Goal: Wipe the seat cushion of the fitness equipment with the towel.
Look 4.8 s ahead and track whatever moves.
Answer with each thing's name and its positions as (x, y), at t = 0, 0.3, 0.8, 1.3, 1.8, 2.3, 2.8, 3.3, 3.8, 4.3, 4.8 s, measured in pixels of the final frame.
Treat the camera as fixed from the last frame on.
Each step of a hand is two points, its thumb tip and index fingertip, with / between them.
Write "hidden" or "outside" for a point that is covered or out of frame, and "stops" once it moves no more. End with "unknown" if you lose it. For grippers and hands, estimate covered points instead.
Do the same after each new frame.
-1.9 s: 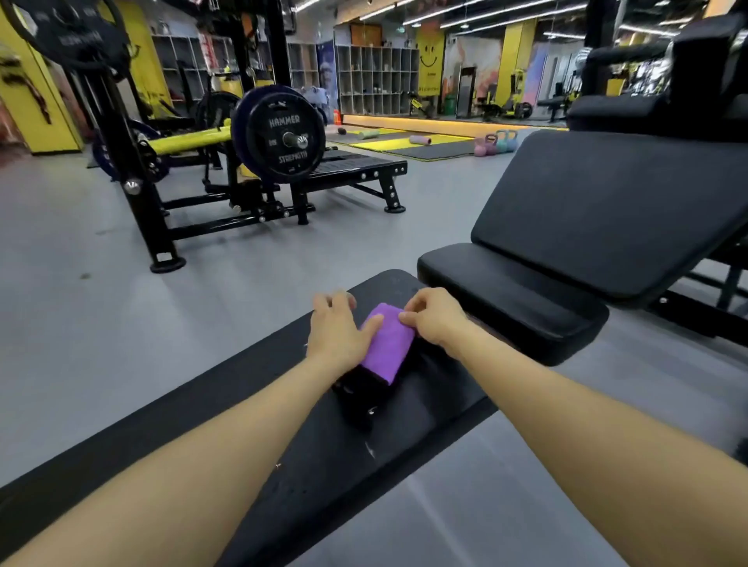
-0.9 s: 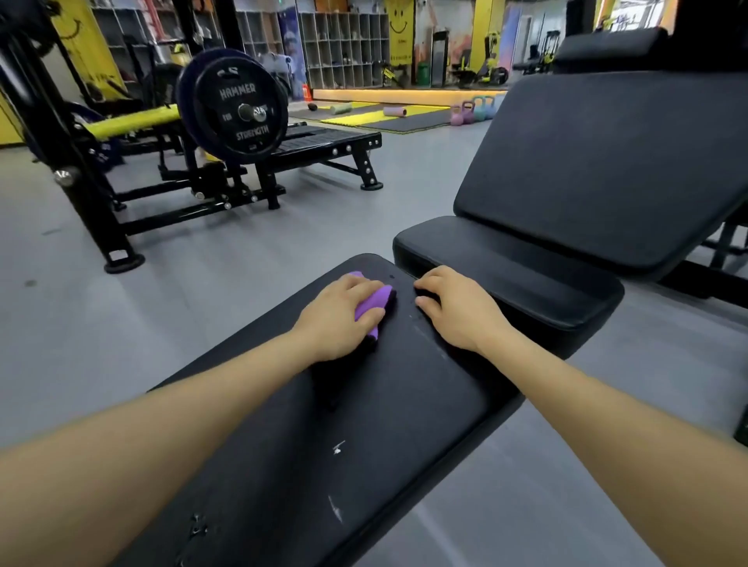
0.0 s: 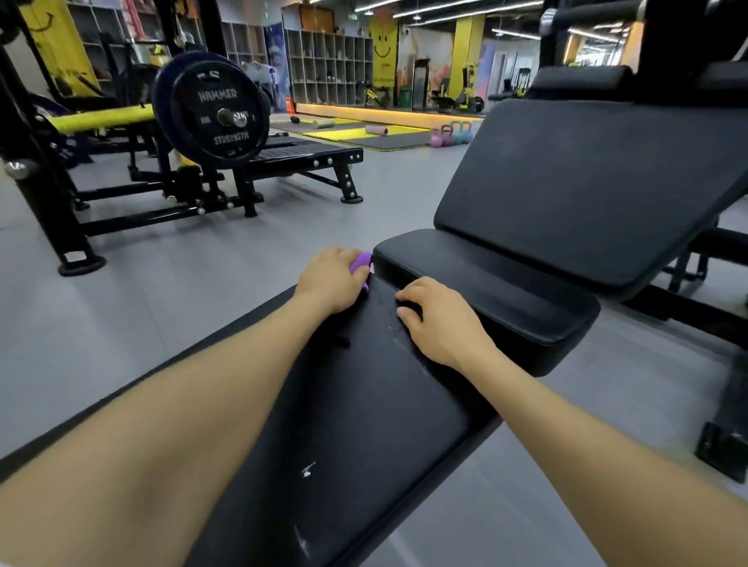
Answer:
purple and black towel: (360, 269) (352, 291) (369, 309) (378, 313) (397, 303) (419, 291) (432, 298) (435, 306) (461, 365) (489, 373) (498, 395)
left hand: (364, 263)/(359, 255) (360, 283)/(361, 266) (377, 301)/(378, 283) (385, 307)/(389, 291) (404, 295)/(403, 280) (423, 285)/(412, 283) (438, 291)/(424, 287) (440, 302)/(428, 297) (472, 358)/(462, 339) (501, 362)/(481, 351) (517, 383)/(505, 358)
right hand: (400, 303)/(393, 292) (400, 303)/(395, 291) (400, 305)/(394, 297) (411, 300)/(402, 292) (442, 307)/(426, 306) (469, 329)/(461, 323) (473, 330)/(472, 331) (502, 332)/(485, 356) (541, 342)/(527, 347) (543, 366)/(534, 358) (555, 365)/(543, 360)

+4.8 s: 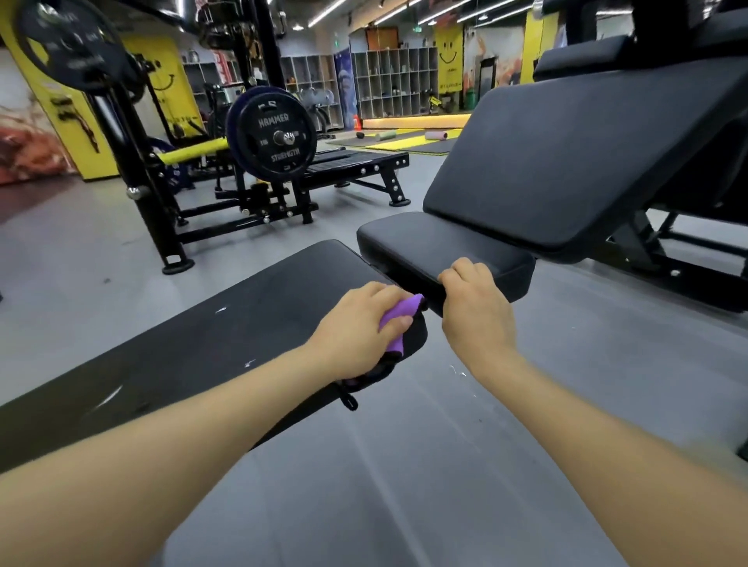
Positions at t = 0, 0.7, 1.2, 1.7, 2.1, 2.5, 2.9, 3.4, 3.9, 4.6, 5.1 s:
purple and black towel: (397, 323) (368, 296) (360, 296) (399, 310) (346, 360) (420, 298) (345, 341) (301, 339) (276, 341) (292, 271) (269, 281)
left hand: (408, 311)/(411, 296) (376, 282)/(370, 283) (364, 282)/(362, 279) (398, 293)/(389, 298) (360, 354)/(371, 331) (424, 289)/(411, 291) (351, 328)/(356, 311) (311, 320)/(319, 302) (283, 327)/(291, 314) (293, 265)/(290, 270) (270, 275)/(267, 282)
right hand: (469, 309)/(453, 302) (421, 289)/(414, 301) (424, 293)/(415, 300) (427, 297)/(413, 303) (430, 303)/(408, 287) (448, 309)/(432, 298) (411, 302)/(396, 286) (348, 292)/(335, 279) (331, 288)/(318, 282) (318, 286)/(302, 285) (319, 288)/(303, 285)

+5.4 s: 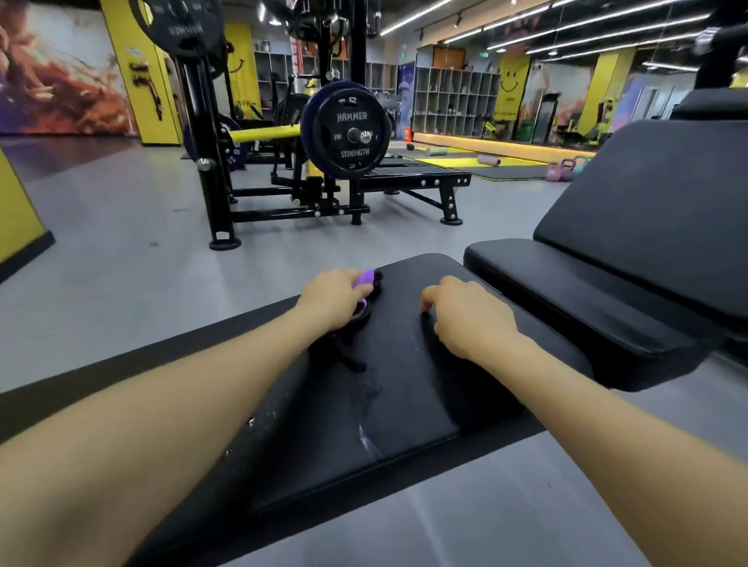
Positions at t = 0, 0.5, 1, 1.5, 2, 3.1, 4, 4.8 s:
purple and black towel: (363, 289) (349, 283) (351, 284) (359, 293) (371, 316) (334, 430) (444, 407) (330, 383)
left hand: (366, 281)/(357, 287) (351, 277)/(341, 283) (356, 277)/(348, 276) (364, 289)/(355, 288) (381, 313)/(374, 299) (351, 418)/(348, 401) (456, 395)/(431, 387) (333, 374)/(334, 356)
right hand: (450, 314)/(427, 306) (448, 312)/(424, 303) (451, 316)/(428, 306) (454, 314)/(429, 304) (456, 317)/(432, 308) (496, 346)/(476, 329) (497, 350)/(479, 334) (411, 351)/(397, 342)

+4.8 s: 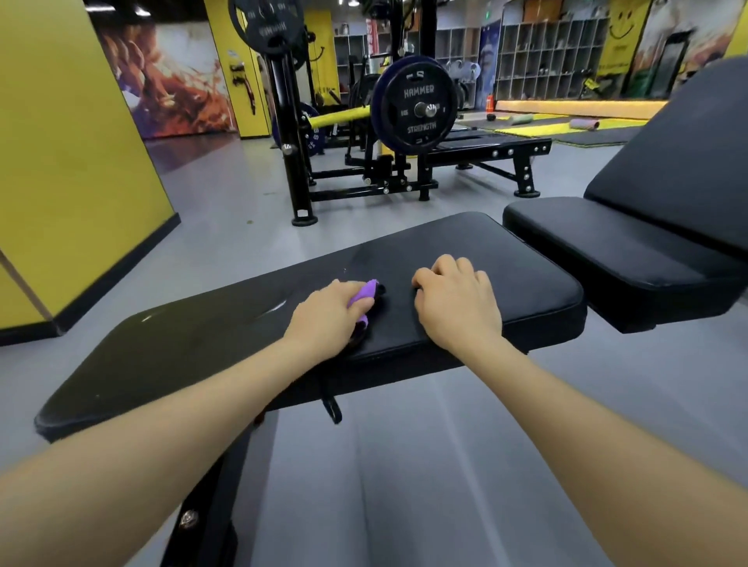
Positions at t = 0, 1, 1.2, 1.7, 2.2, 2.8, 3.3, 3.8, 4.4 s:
purple and black towel: (365, 303) (363, 262) (352, 299) (363, 255) (368, 241) (358, 247) (340, 254) (326, 284) (332, 308)
left hand: (365, 293)/(369, 285) (364, 257)/(359, 256) (350, 295)/(359, 271) (359, 252)/(360, 254) (366, 241)/(363, 243) (360, 241)/(352, 249) (342, 251)/(337, 257) (331, 275)/(334, 271) (338, 295)/(345, 290)
right hand: (425, 278)/(418, 274) (423, 279)/(417, 274) (425, 280)/(416, 276) (404, 267)/(393, 264) (398, 272)/(387, 265) (398, 274)/(387, 266) (399, 273)/(389, 265) (371, 279)/(363, 272) (383, 283)/(378, 279)

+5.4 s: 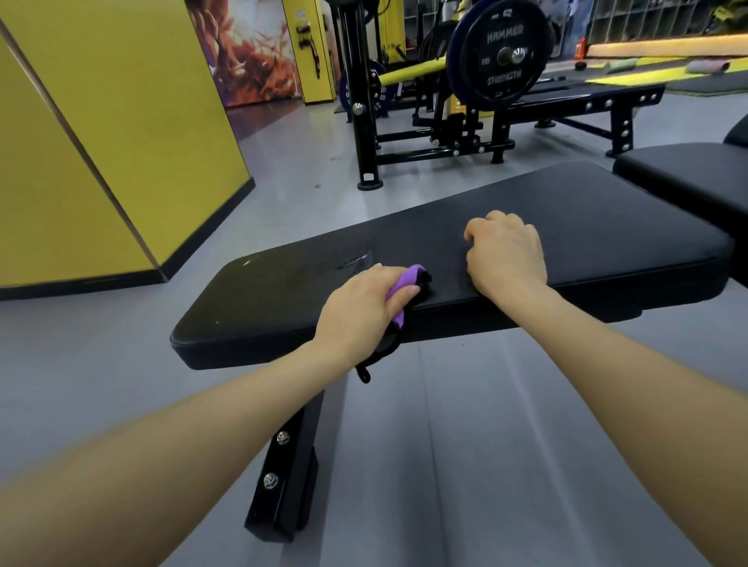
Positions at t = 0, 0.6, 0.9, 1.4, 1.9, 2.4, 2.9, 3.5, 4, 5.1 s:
purple and black towel: (403, 292) (390, 272) (395, 239) (398, 225) (399, 232) (381, 238) (362, 237) (348, 251) (349, 239) (343, 264)
left hand: (415, 278)/(413, 276) (400, 258)/(402, 244) (403, 231)/(396, 228) (403, 221)/(393, 228) (398, 226)/(405, 224) (378, 230)/(385, 230) (358, 228)/(360, 240) (344, 242)/(355, 240) (344, 233)/(350, 238) (300, 256)/(310, 246)
right hand: (486, 242)/(473, 232) (486, 240)/(465, 232) (486, 241)/(466, 234) (478, 240)/(460, 235) (447, 231)/(436, 228) (415, 234)/(411, 230) (414, 233)/(406, 227) (407, 240)/(398, 235) (398, 245)/(389, 241) (334, 279)/(336, 257)

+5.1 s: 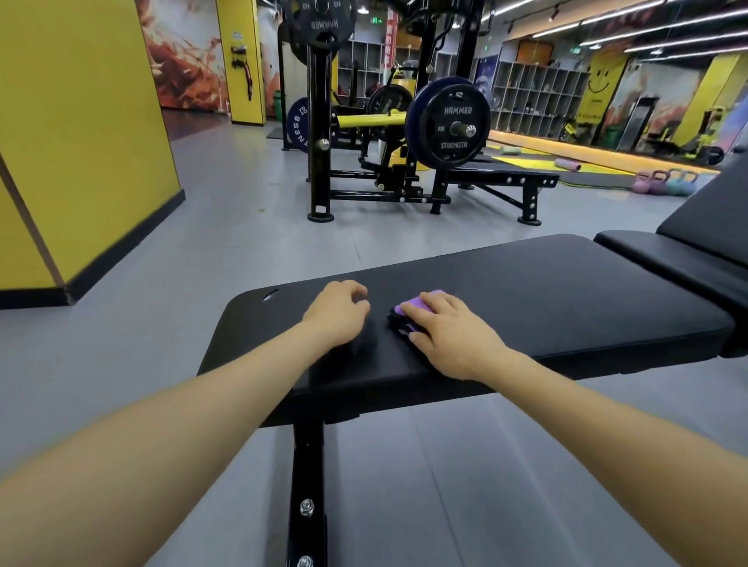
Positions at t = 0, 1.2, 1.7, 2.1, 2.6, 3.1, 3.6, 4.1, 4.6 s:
purple and black towel: (414, 311) (407, 265) (356, 275) (337, 284) (338, 288) (326, 304) (321, 299) (317, 285) (312, 278)
left hand: (364, 299)/(365, 288) (316, 308)/(321, 297) (317, 307)/(322, 297) (318, 308)/(322, 297) (316, 310)/(320, 299) (285, 324)/(289, 310) stops
right hand: (408, 328)/(399, 302) (416, 268)/(401, 251) (369, 279)/(344, 266) (345, 295)/(319, 279) (343, 305)/(317, 288) (329, 318)/(309, 297) (328, 311)/(305, 293) (321, 296)/(305, 278) (321, 278)/(306, 263)

